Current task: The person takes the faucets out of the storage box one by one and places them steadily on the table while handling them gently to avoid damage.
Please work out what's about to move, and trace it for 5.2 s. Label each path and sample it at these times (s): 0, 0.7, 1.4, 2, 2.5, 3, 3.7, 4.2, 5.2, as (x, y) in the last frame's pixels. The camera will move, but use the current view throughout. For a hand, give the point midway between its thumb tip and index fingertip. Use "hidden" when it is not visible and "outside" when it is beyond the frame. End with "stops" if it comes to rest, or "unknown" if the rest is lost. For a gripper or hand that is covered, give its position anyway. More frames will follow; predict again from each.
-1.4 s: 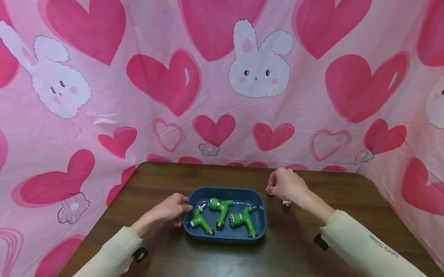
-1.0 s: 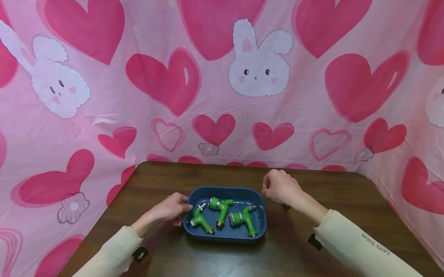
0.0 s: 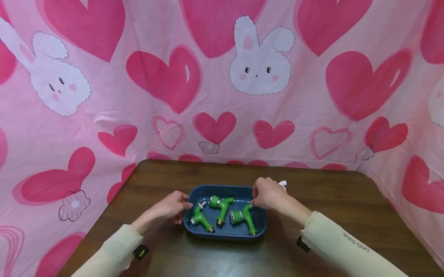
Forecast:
right hand: (253, 204) (251, 209) (248, 217) (246, 219) (246, 215) (245, 217) (244, 218) (246, 218) (248, 219)

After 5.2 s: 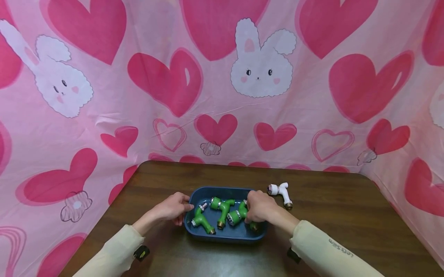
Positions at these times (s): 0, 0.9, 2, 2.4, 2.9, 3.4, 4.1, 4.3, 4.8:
green faucet: (243, 213) (244, 213) (246, 211) (248, 210) (249, 209) (251, 208) (255, 209) (255, 209) (259, 208)
right hand: (249, 221) (250, 222) (252, 222) (254, 221) (254, 219) (257, 219) (261, 219) (261, 220) (265, 220)

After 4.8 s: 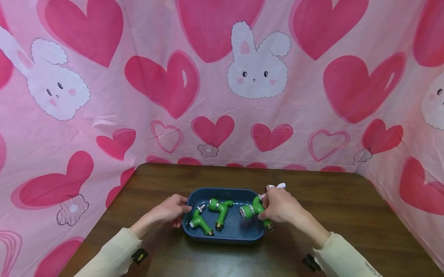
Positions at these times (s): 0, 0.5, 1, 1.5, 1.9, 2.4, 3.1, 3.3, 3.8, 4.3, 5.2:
green faucet: (257, 208) (261, 207) (265, 207) (268, 206) (270, 206) (274, 205) (279, 205) (281, 205) (285, 204) (289, 204) (293, 203)
right hand: (263, 220) (267, 219) (270, 219) (274, 219) (275, 217) (280, 217) (285, 217) (287, 217) (292, 216) (296, 215) (299, 215)

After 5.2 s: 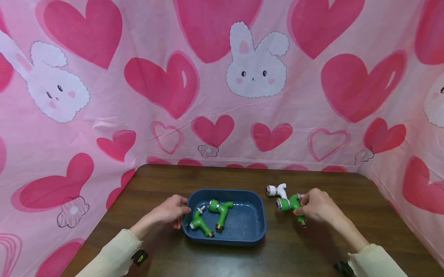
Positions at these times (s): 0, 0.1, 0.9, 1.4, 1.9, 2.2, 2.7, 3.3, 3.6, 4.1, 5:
green faucet: (293, 204) (294, 204) (297, 202) (300, 202) (303, 201) (304, 200) (306, 197) (310, 196) stops
right hand: (300, 215) (300, 215) (303, 214) (307, 214) (310, 213) (312, 212) (314, 209) (318, 207) (320, 207) (319, 202) (321, 203)

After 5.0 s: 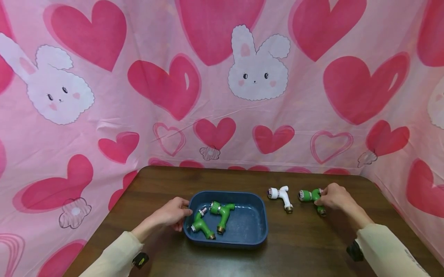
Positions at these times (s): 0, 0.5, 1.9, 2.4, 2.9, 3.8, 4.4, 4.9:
right hand: (324, 205) (323, 205) (323, 206) (321, 204) (319, 202) (312, 208) (307, 210) (304, 210)

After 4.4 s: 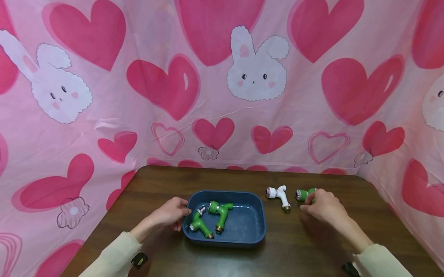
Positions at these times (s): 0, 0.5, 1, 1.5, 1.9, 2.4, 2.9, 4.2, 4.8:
right hand: (305, 209) (302, 209) (300, 209) (294, 206) (290, 205) (281, 201) (273, 200) (259, 203) (254, 203)

